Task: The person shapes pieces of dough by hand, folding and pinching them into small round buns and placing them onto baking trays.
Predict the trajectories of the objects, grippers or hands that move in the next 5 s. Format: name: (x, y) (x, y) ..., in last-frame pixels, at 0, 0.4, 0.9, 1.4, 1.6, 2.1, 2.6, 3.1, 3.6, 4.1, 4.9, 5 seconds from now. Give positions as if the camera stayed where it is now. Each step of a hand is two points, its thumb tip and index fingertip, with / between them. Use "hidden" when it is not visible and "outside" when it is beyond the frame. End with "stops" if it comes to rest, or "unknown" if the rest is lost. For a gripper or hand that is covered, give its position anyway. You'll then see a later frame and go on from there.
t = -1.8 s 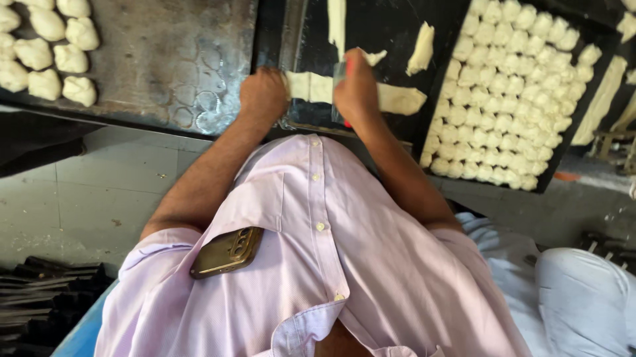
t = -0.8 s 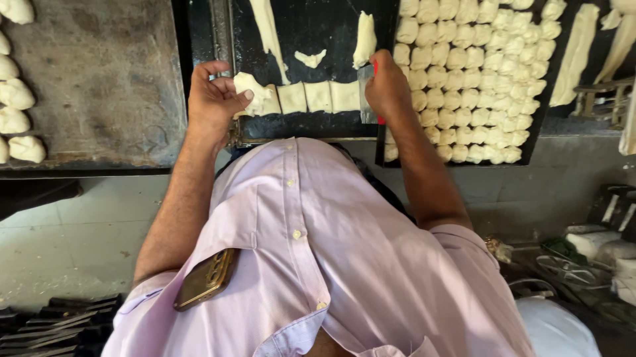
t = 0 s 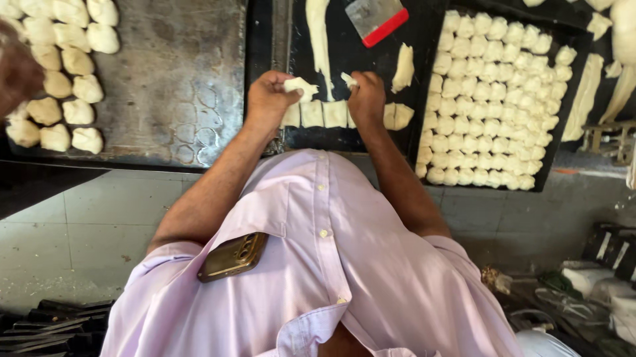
piece of dough: (300, 88) (309, 90) (323, 75) (320, 84) (331, 92) (331, 85) (348, 82) (360, 90) (479, 72) hidden hidden hidden
square piece of dough: (290, 116) (290, 116) (290, 116) (290, 116) (290, 116) (290, 116) hidden hidden hidden hidden (293, 75) (293, 76)
left hand: (303, 90)/(296, 81) (311, 88)/(309, 78) (320, 84)/(319, 62) (333, 101)/(327, 58) (338, 108)/(339, 71) (329, 89)/(326, 84) (344, 94)/(352, 54) (345, 84)/(352, 71) (342, 88)/(346, 80) (304, 95)/(302, 88) (298, 84)/(289, 71) (294, 82)/(288, 68)
right hand: (353, 84)/(355, 74) (325, 98)/(326, 84) (332, 104)/(337, 86) (334, 93)/(334, 84) (335, 93)/(340, 85) (355, 131)/(356, 127) (360, 76)/(363, 77) (362, 109)/(365, 99) (480, 79)/(501, 65) (592, 62)/(583, 66) (364, 67)/(366, 54) (356, 57)/(352, 44)

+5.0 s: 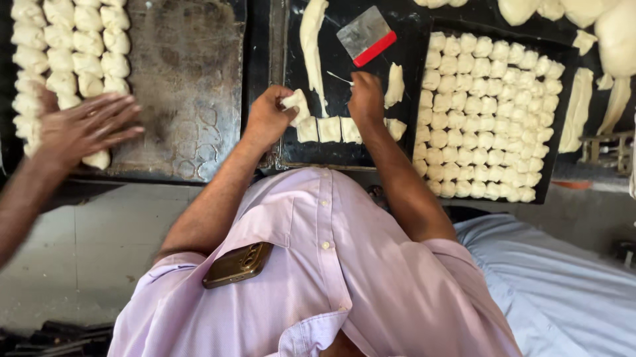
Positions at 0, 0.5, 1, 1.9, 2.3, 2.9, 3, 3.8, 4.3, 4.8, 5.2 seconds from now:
square piece of dough: (295, 103) (271, 102) (279, 103) (320, 96) (314, 96) (311, 97) (309, 103) outside stops
square piece of dough: (307, 130) (307, 130) (307, 130) (307, 130) (307, 130) (307, 130) (307, 130) (307, 130) (303, 111) (305, 93) (301, 86)
left hand: (297, 110)/(291, 97) (275, 106)/(269, 96) (283, 104)/(279, 92) (309, 98)/(314, 81) (317, 104)/(314, 75) (313, 99)/(318, 88) (309, 98)/(312, 90) (260, 97)/(257, 91) (292, 100)/(283, 88) (305, 91)/(302, 81) (307, 91)/(306, 76)
right hand: (354, 83)/(350, 72) (305, 89)/(302, 87) (346, 123)/(338, 121) (320, 108)/(322, 100) (322, 99)/(320, 90) (315, 105)/(317, 87) (312, 107)/(312, 87) outside (308, 115)/(306, 104) (309, 89)/(312, 77) (306, 86)/(304, 76)

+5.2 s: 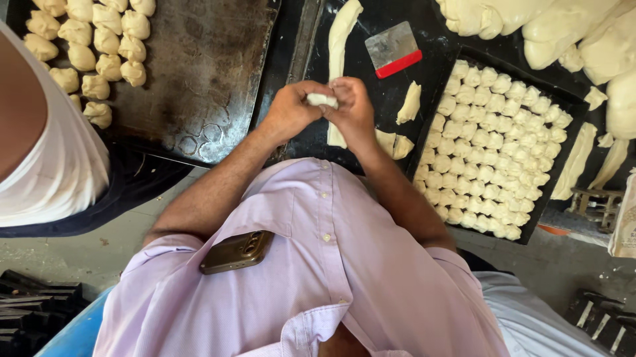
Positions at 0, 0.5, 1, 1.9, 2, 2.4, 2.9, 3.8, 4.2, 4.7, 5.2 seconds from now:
square piece of dough: (321, 100) (317, 87) (314, 78) outside stops
square piece of dough: (336, 136) (336, 136) (336, 136) (336, 136) (323, 114) (336, 110) (312, 87) (307, 84) (314, 83) (311, 83) (275, 15)
left hand: (328, 106)/(329, 92) (314, 90)/(316, 80) (288, 88)/(292, 77) (259, 90)/(259, 84) (278, 91)/(277, 84) (326, 114)/(326, 100) (311, 95)/(318, 84) (304, 94)/(301, 93) (315, 101)/(320, 67) (308, 86)/(315, 77) (274, 87)/(274, 78)
right hand: (329, 102)/(328, 92) (314, 102)/(322, 89) (311, 90)/(313, 62) (327, 87)/(334, 88) (328, 114)/(335, 108) (336, 103)/(333, 94) (318, 112)/(318, 101) (351, 136)/(349, 130) (336, 87)/(338, 88) (317, 104)/(315, 91) (300, 54)/(303, 33)

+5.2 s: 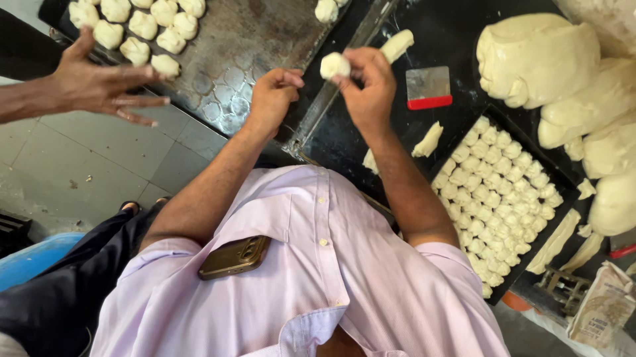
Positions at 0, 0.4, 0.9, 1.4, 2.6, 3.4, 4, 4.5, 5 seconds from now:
square piece of dough: (335, 66) (326, 19) (318, 16) (309, 11) stops
square piece of dough: (371, 161) (365, 151) (360, 142) (345, 124) (344, 119) (349, 111) (319, 95) (285, 12) (294, 31)
left hand: (297, 95)/(300, 86) (279, 94)/(279, 85) (316, 97)/(318, 91) (344, 126)/(346, 114) (335, 107)/(333, 102) (345, 111)/(347, 94) (310, 98)/(314, 92) (263, 82)/(262, 73) (294, 84)/(295, 76)
right hand: (334, 76)/(344, 58) (343, 9)/(345, 2) (361, 141)/(368, 138) (356, 117)/(356, 111) (335, 137)/(340, 137) (351, 110)/(360, 105) (322, 100)/(327, 85) (309, 17)/(311, 15) (389, 95)/(388, 96)

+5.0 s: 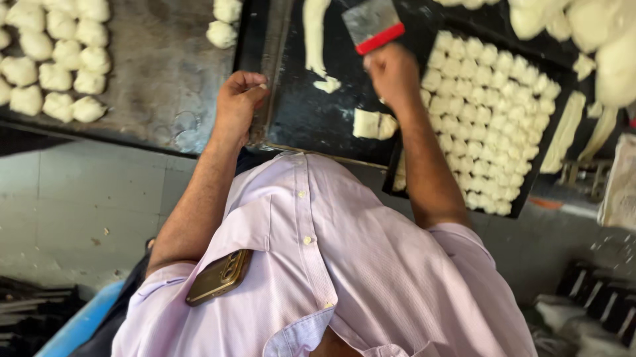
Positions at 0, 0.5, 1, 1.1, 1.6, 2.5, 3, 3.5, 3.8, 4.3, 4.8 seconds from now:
square piece of dough: (367, 124) (337, 130) (321, 115) (316, 112) (320, 105) (316, 94) (324, 97) (312, 100) (264, 82) (223, 78) (223, 78)
left hand: (264, 88)/(263, 80) (324, 125)/(325, 105) (322, 113)/(320, 101) (317, 105)/(317, 94) (321, 110)/(324, 98) (317, 104)/(317, 86) (324, 100)/(319, 80) (303, 101)/(310, 91) (230, 102)/(229, 89) (227, 102)/(225, 91) (301, 102)/(302, 94)
right hand: (365, 60)/(364, 61) (342, 127)/(343, 124) (324, 116)/(332, 106) (318, 126)/(326, 111) (330, 104)/(326, 89) (377, 99)/(353, 96) (337, 92)/(338, 87) (309, 109)/(311, 90) (268, 91)/(270, 66) (302, 47)/(303, 40) (376, 130)/(373, 120)

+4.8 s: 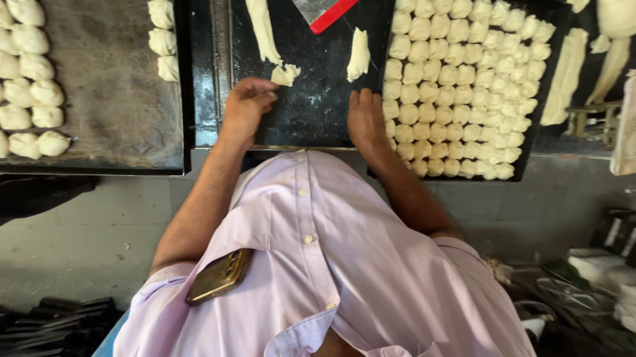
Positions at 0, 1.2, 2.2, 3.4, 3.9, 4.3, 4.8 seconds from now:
rounded piece of dough: hidden (261, 97) (255, 91) (271, 105) (236, 94) (253, 94) (253, 91)
left hand: (271, 95)/(271, 87) (263, 92)/(260, 77) (258, 81)/(259, 68) (287, 111)/(275, 84) (246, 88)/(244, 79) (260, 100)/(245, 69) (260, 86)/(264, 75)
right hand: (358, 110)/(353, 101) (275, 89)/(273, 68) (275, 117)/(271, 103) (282, 96)/(283, 88) (310, 96)/(305, 97) (271, 75)/(277, 73) (264, 116)/(254, 95)

